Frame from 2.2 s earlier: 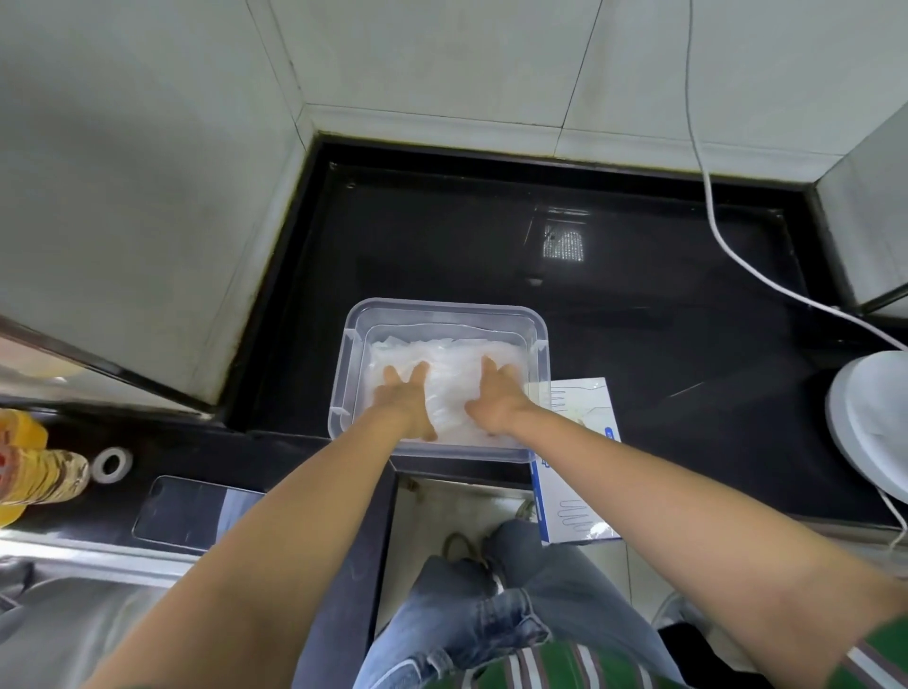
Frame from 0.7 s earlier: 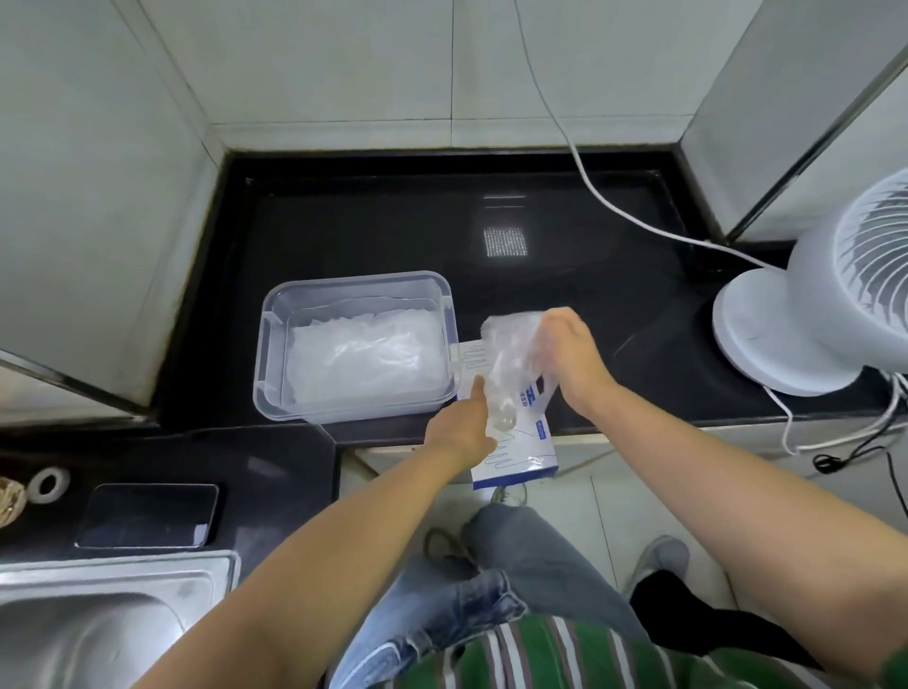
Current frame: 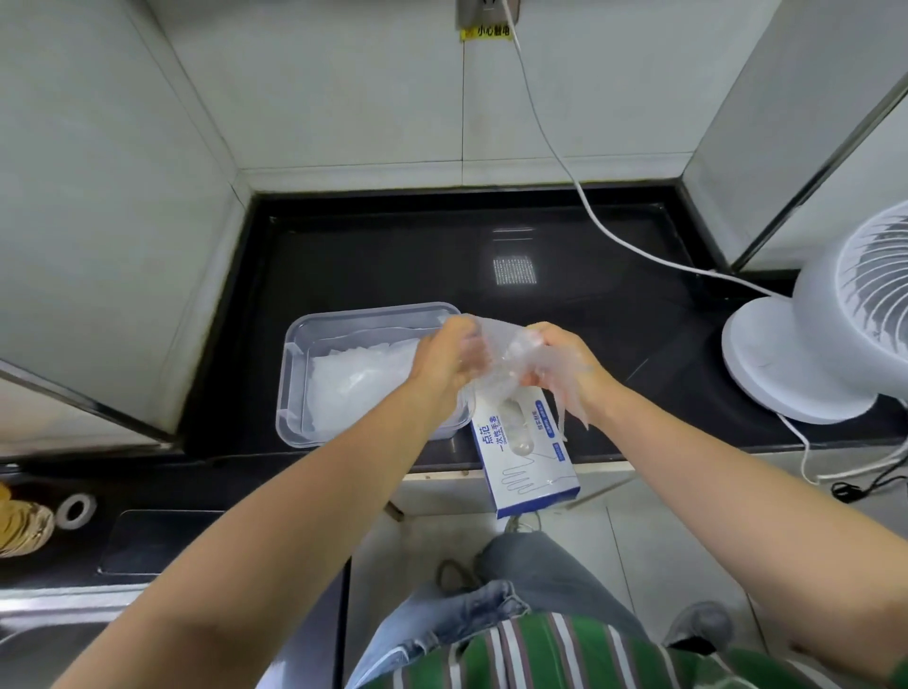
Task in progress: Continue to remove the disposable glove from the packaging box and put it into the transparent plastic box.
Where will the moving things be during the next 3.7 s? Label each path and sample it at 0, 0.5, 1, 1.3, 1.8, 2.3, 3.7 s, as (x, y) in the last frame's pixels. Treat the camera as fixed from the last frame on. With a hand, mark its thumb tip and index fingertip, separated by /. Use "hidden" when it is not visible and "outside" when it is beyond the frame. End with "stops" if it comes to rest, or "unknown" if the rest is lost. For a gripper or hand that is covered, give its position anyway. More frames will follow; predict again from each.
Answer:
clear disposable glove: (516, 364) (423, 356) (396, 366) (388, 376) (391, 383) (397, 385) hidden
left hand: (475, 325)/(487, 328) (380, 315)/(387, 331) (327, 357)/(330, 350) (342, 368)/(335, 337) (382, 417)/(371, 368) (379, 437)/(366, 372) (506, 462)/(495, 406)
right hand: (521, 345)/(517, 346) (423, 354)/(431, 306) (413, 301)/(391, 290) (405, 400)/(389, 376) (407, 405)/(402, 365) (411, 417)/(415, 419) (522, 431)/(521, 443)

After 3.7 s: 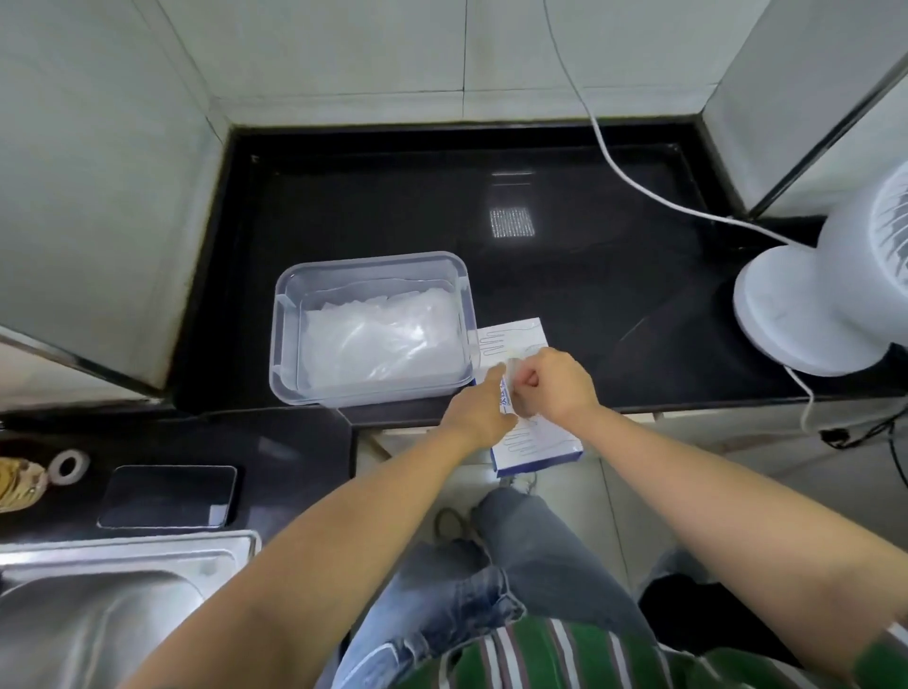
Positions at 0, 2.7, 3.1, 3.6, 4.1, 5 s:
clear disposable glove: (518, 386) (380, 336) (387, 333) (388, 340) (392, 344) hidden
left hand: (510, 415)/(499, 359) (338, 331)/(340, 313) (378, 337)/(383, 316) (381, 371)/(366, 326) (379, 389)/(368, 325) (513, 400)/(503, 375)
right hand: (527, 385)/(526, 397) (396, 341)/(386, 328) (397, 356)/(387, 330) (405, 326)/(408, 304) (411, 336)/(427, 300) (521, 388)/(511, 372)

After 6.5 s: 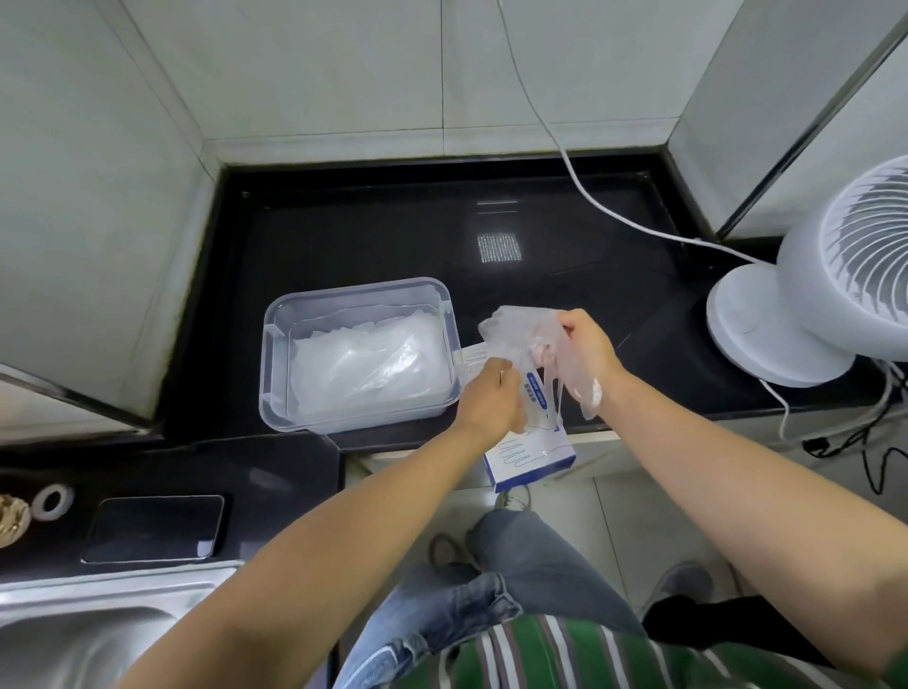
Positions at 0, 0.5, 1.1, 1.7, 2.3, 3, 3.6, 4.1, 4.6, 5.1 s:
clear disposable glove: (536, 348) (476, 334) (392, 315) (388, 331) (387, 356) (380, 352) (377, 367) (376, 367) hidden hidden
left hand: (510, 369)/(513, 367) (413, 309)/(422, 309) (366, 306)/(373, 315) (357, 327)/(345, 328) (332, 336)/(317, 327) (373, 363)/(373, 351) (374, 415)/(353, 355) (374, 414)/(352, 350) (424, 332)/(429, 345) (499, 425)/(492, 383)
right hand: (550, 318)/(540, 326) (478, 316)/(467, 328) (405, 274)/(406, 282) (418, 321)/(421, 335) (379, 285)/(366, 289) (399, 398)/(374, 362) (412, 404)/(394, 355) (390, 376)/(390, 362) (474, 321)/(467, 337) (512, 398)/(501, 393)

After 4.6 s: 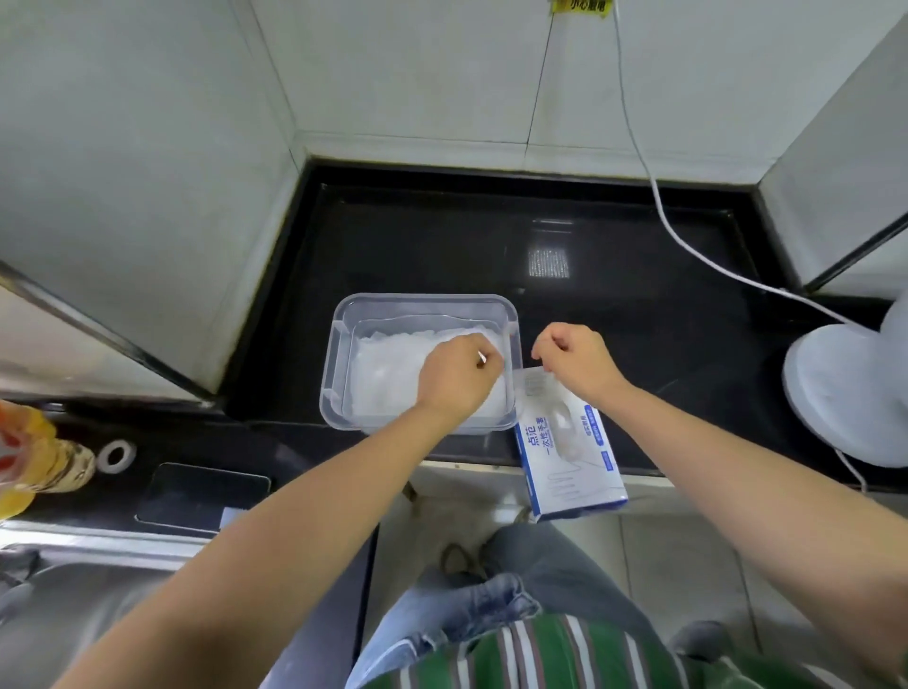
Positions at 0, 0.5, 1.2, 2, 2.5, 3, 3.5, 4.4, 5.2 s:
clear disposable glove: hidden (558, 428) (599, 390) (515, 360) (459, 368) (429, 357) (436, 366) (429, 376) (433, 381)
left hand: (491, 350)/(494, 363) (552, 455)/(548, 410) (573, 435)/(561, 411) (482, 327)/(485, 334) (404, 316)/(418, 328) (372, 342)/(366, 335) (402, 361)/(399, 324) (428, 395)/(397, 346) (423, 407)/(407, 349)
right hand: (541, 346)/(533, 361) (566, 429)/(554, 420) (631, 350)/(625, 367) (536, 325)/(534, 351) (496, 333)/(484, 318) (427, 338)/(411, 335) (447, 416)/(437, 354) (441, 383)/(446, 347) (445, 374)/(445, 366)

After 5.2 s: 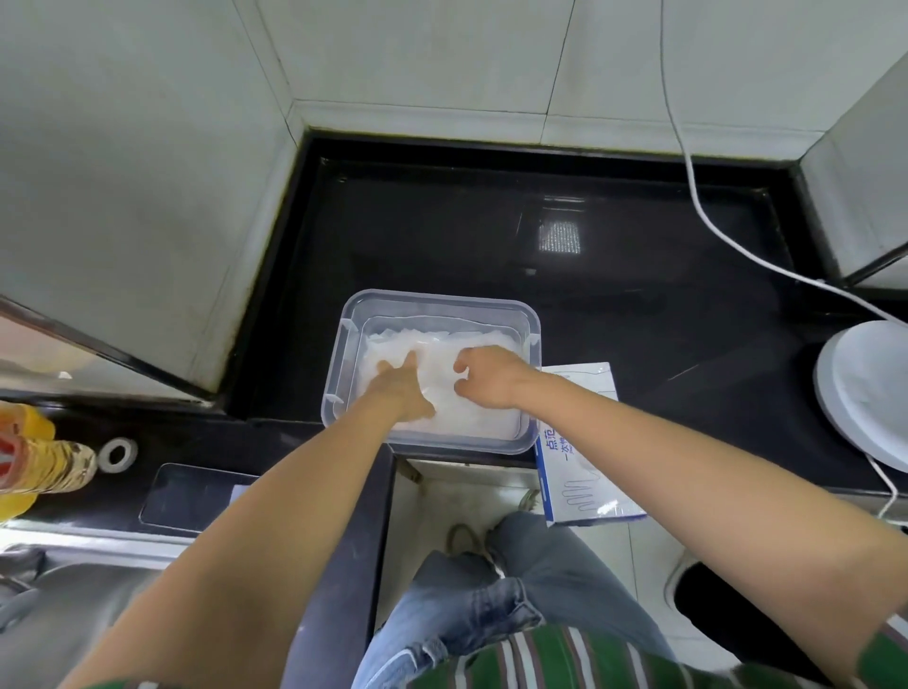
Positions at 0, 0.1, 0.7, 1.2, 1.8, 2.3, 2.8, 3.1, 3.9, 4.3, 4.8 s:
clear disposable glove: hidden hidden hidden (581, 432) (628, 412) (625, 379) (636, 370) (613, 364) (445, 367) (451, 372) (439, 380)
left hand: (432, 407)/(416, 344) (431, 392)/(416, 344) (605, 416)/(604, 421) (573, 475)/(562, 421) (590, 461)/(565, 402) (671, 411)/(623, 379) (611, 339)/(609, 360) (562, 325)/(571, 332) (390, 337)/(397, 329) (407, 351)/(423, 317) (418, 409)/(421, 348)
right hand: (457, 376)/(456, 366) (469, 368)/(470, 369) (593, 427)/(589, 437) (599, 437)/(584, 440) (659, 374)/(670, 382) (660, 345)/(636, 333) (651, 290)/(608, 331) (616, 353)/(614, 356) (459, 369)/(440, 358) (443, 406)/(439, 352) (447, 393)/(446, 366)

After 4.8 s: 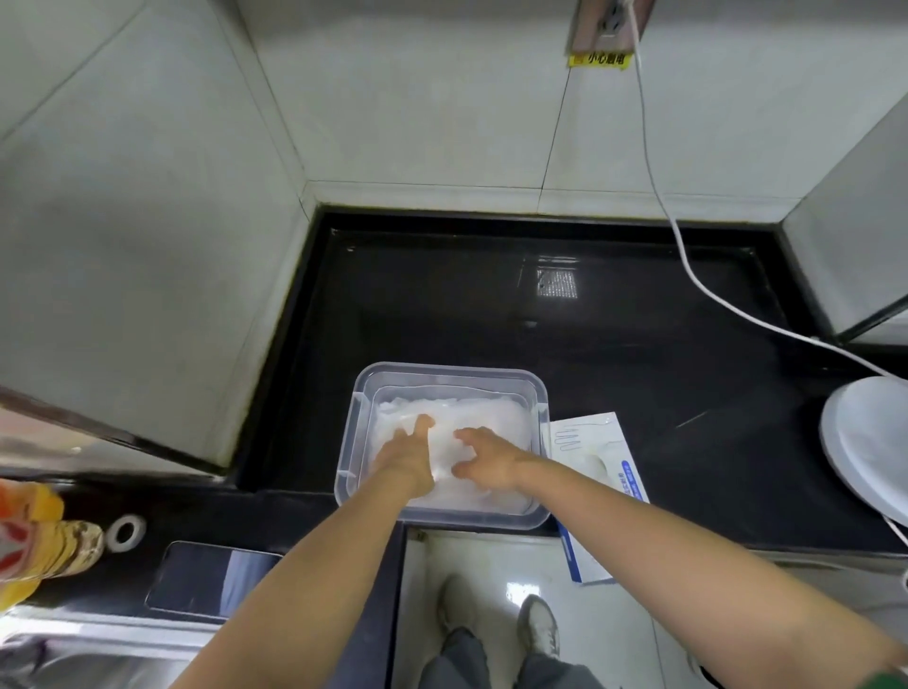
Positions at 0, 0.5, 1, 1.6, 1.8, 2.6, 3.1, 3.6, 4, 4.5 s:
clear disposable glove: hidden hidden hidden (610, 496) (609, 488) (622, 455) (581, 455) (539, 439) (522, 448) (495, 447)
left hand: (428, 477)/(430, 414) (435, 442)/(432, 416) (621, 487)/(619, 472) (589, 512)/(589, 475) (589, 510)/(588, 467) (600, 415)/(601, 421) (529, 408)/(544, 404) (495, 414)/(497, 419) (479, 397)/(482, 403) (432, 391)/(447, 413)
right hand: (457, 461)/(455, 431) (466, 417)/(451, 412) (604, 497)/(601, 495) (611, 466)/(608, 470) (603, 474)/(612, 470) (628, 457)/(607, 427) (568, 428)/(560, 417) (550, 417)/(546, 394) (532, 387)/(523, 398) (550, 368)/(560, 345)

